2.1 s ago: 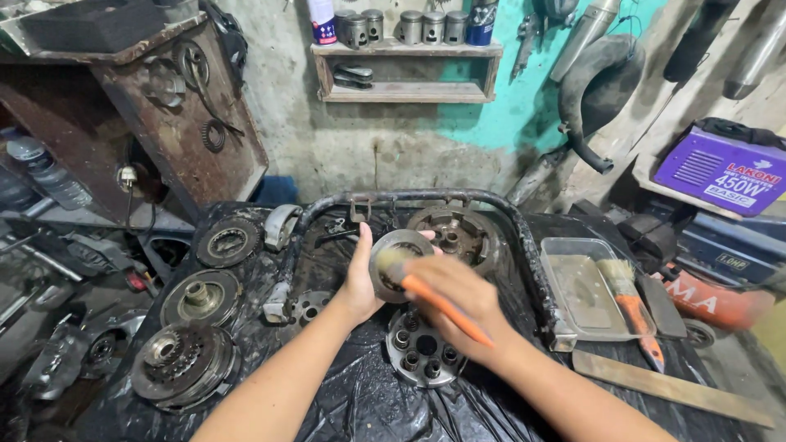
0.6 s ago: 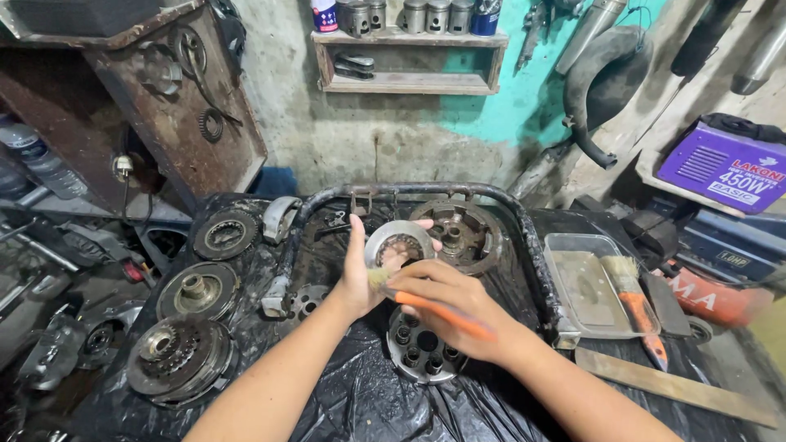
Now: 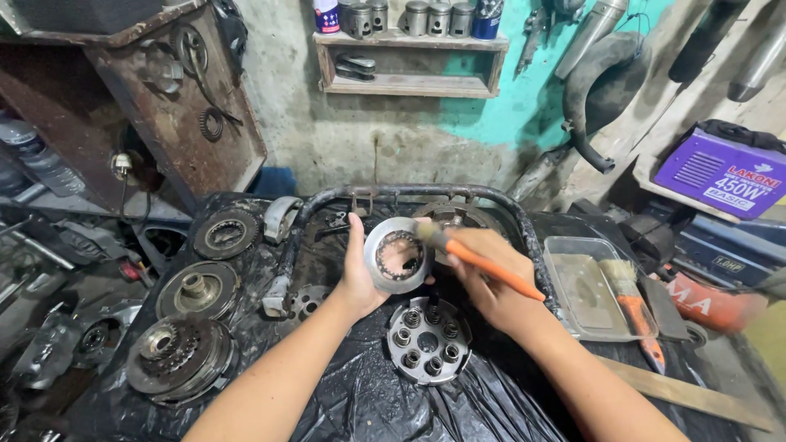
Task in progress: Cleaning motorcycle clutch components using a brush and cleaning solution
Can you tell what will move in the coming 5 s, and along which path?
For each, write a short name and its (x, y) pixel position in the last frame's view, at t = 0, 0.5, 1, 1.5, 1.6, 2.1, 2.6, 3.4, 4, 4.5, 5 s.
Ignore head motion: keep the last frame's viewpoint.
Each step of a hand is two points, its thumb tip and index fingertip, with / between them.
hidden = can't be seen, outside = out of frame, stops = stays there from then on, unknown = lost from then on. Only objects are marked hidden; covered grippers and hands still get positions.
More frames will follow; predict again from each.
orange-handled brush: (475, 258) (481, 257) (427, 304) (456, 274) (443, 290) (469, 263) (449, 280) (458, 276) (436, 297) (440, 294) (467, 268)
left hand: (347, 213)/(426, 220) (349, 219)/(426, 225) (346, 214)/(425, 223) (365, 222)/(433, 232) (363, 226)/(419, 235) (349, 209)/(426, 223) (351, 211)/(427, 221) (354, 212)/(427, 223) (348, 213)/(426, 223) (348, 210)/(425, 220) (358, 212)/(422, 227)
right hand: (450, 258)/(444, 244) (455, 253)/(450, 239) (410, 311)/(396, 298) (441, 278)/(433, 257) (421, 287)/(408, 274) (444, 263)/(438, 244) (424, 286)/(415, 273) (442, 283)/(433, 257) (417, 301)/(406, 285) (419, 301)/(409, 288) (446, 266)/(443, 245)

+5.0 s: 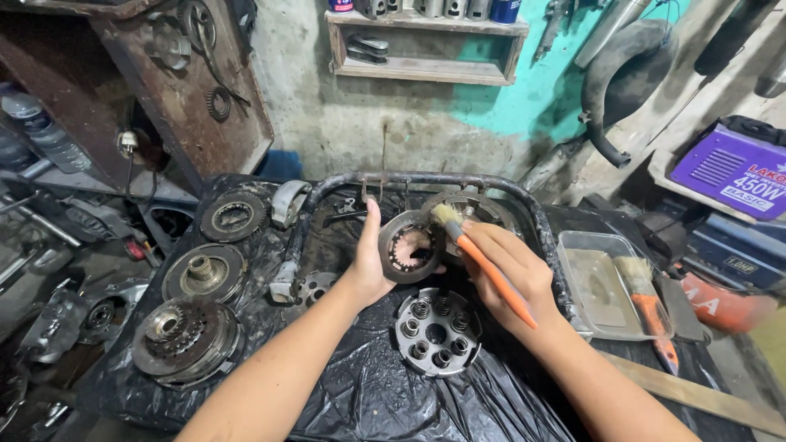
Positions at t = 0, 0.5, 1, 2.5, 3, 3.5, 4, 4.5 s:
orange-handled brush: (483, 262) (451, 298) (465, 278) (454, 291) (477, 279) (497, 261) (452, 294) (454, 292)
left hand: (370, 199)/(435, 217) (386, 205)/(439, 215) (371, 204)/(431, 212) (383, 203)/(441, 218) (367, 203)/(442, 214) (385, 209)/(441, 213) stops
right hand: (460, 258)/(459, 237) (428, 292)/(417, 276) (444, 281)/(437, 266) (428, 289)/(418, 277) (446, 277)/(445, 263) (466, 250)/(468, 235) (424, 285)/(414, 270) (425, 288)/(417, 277)

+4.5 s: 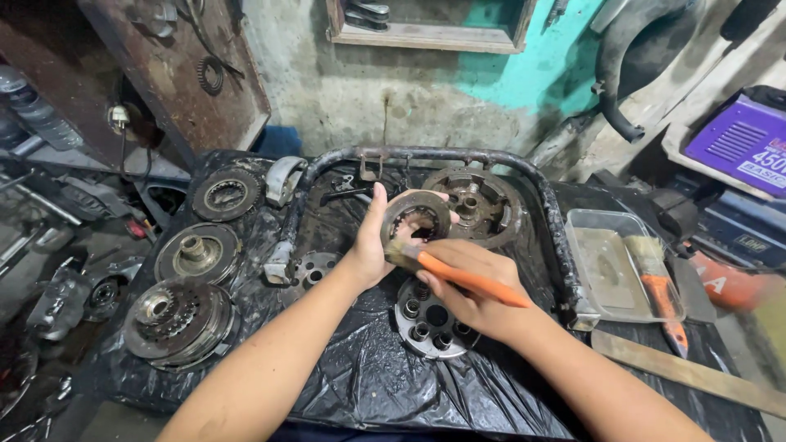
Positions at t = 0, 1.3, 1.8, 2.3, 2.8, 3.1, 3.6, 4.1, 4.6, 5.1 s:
orange-handled brush: (454, 274) (449, 275) (535, 234) (518, 249) (492, 241) (516, 224) (467, 247) (471, 245) (501, 230) (482, 241)
toothed metal clutch plate ring: (416, 226) (409, 220) (418, 225) (412, 223) (402, 225) (386, 214) (410, 211) (406, 217) (422, 209) (425, 206)
left hand: (378, 189)/(442, 196) (363, 178)/(440, 186) (405, 194)/(423, 188) (413, 192)/(424, 176) (380, 174)/(445, 201) (345, 168)/(414, 170) (369, 168)/(436, 180) (397, 200)/(414, 204) (433, 242)/(419, 202) (424, 234)/(416, 191)
right hand: (424, 270)/(415, 258) (427, 274)/(416, 260) (495, 220)/(499, 208) (484, 235)/(486, 221) (464, 227)/(464, 209) (488, 217)/(487, 205) (441, 237)/(443, 217) (450, 234)/(453, 212) (481, 217)/(479, 207) (457, 235)/(466, 215)

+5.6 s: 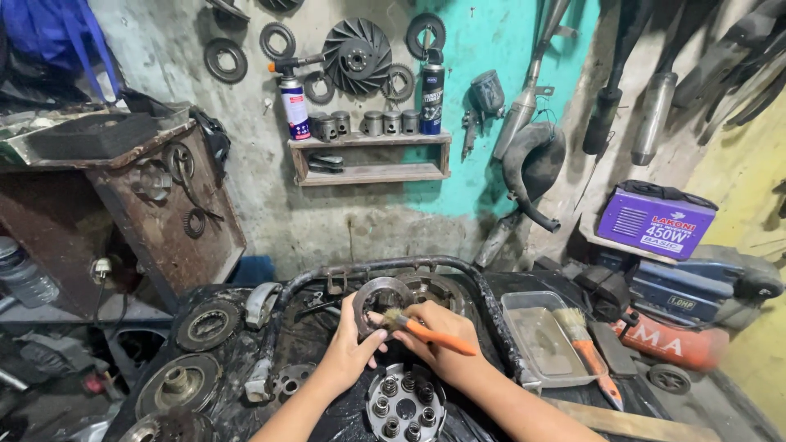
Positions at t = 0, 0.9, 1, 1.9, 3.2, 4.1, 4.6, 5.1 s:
orange-handled brush: (426, 333) (405, 352) (417, 331) (426, 328) (416, 295) (412, 299) (414, 294) (410, 300)
toothed metal clutch plate ring: (384, 308) (382, 331) (387, 324) (368, 290) (356, 290) stops
left hand: (384, 331)/(368, 295) (389, 326)/(390, 325) (387, 329)/(393, 320) (360, 310)/(361, 301) (359, 311)/(353, 301) stops
right hand: (398, 333)/(406, 317) (390, 335)/(388, 313) (403, 318)/(407, 293) (401, 305)/(402, 285) (387, 282)/(411, 296) (382, 289)/(397, 294) (384, 286)/(400, 298) (377, 293)/(395, 304)

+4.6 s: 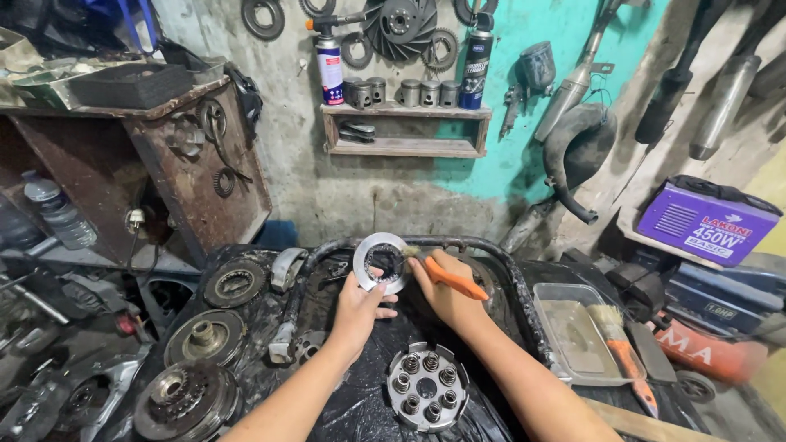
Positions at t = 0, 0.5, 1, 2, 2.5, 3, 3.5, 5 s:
orange-handled brush: (443, 274) (439, 279) (433, 287) (446, 292) (444, 299) (439, 304) (440, 298) (435, 295)
toothed metal clutch plate ring: (382, 263) (382, 263) (383, 262) (399, 275) (399, 277) (399, 276) (397, 275) (400, 267)
left hand: (383, 285)/(379, 273) (380, 286)/(379, 272) (380, 286)/(378, 271) (395, 294)/(401, 275) (394, 293)/(400, 282) (396, 296)/(400, 283) (393, 295)/(395, 282) (388, 291)/(384, 265)
right hand: (413, 262)/(429, 276) (406, 269)/(424, 282) (392, 277)/(413, 285) (418, 266)/(428, 257) (417, 272)/(426, 264) (411, 276)/(420, 266) (414, 270)/(421, 261) (414, 268)/(419, 260)

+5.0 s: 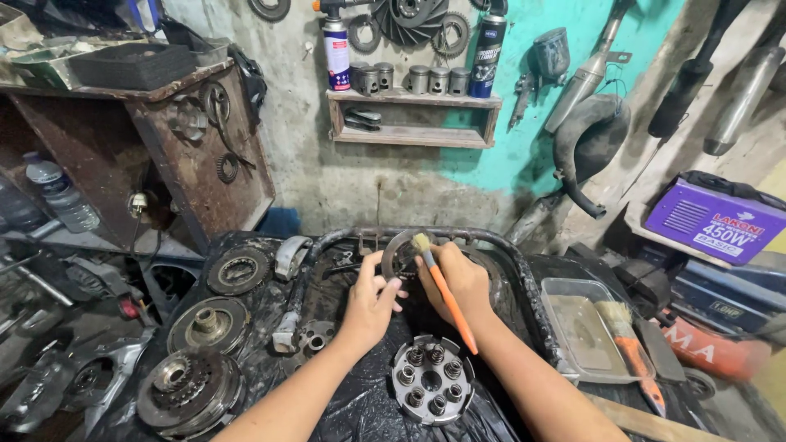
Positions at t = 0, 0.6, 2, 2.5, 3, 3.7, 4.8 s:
orange-handled brush: (443, 287) (443, 303) (451, 292) (421, 298) (444, 297) (431, 303) (435, 297)
left hand: (394, 282)/(391, 255) (387, 274)/(390, 259) (392, 283)/(390, 268) (386, 279)/(379, 264) (395, 286)/(392, 267) (390, 281)/(385, 263) (384, 279)/(376, 262)
right hand: (422, 259)/(427, 251) (407, 290)/(422, 294) (428, 263)/(441, 260) (395, 290)/(411, 278) (418, 272)/(431, 255) (410, 282)/(429, 287) (416, 270)/(435, 277)

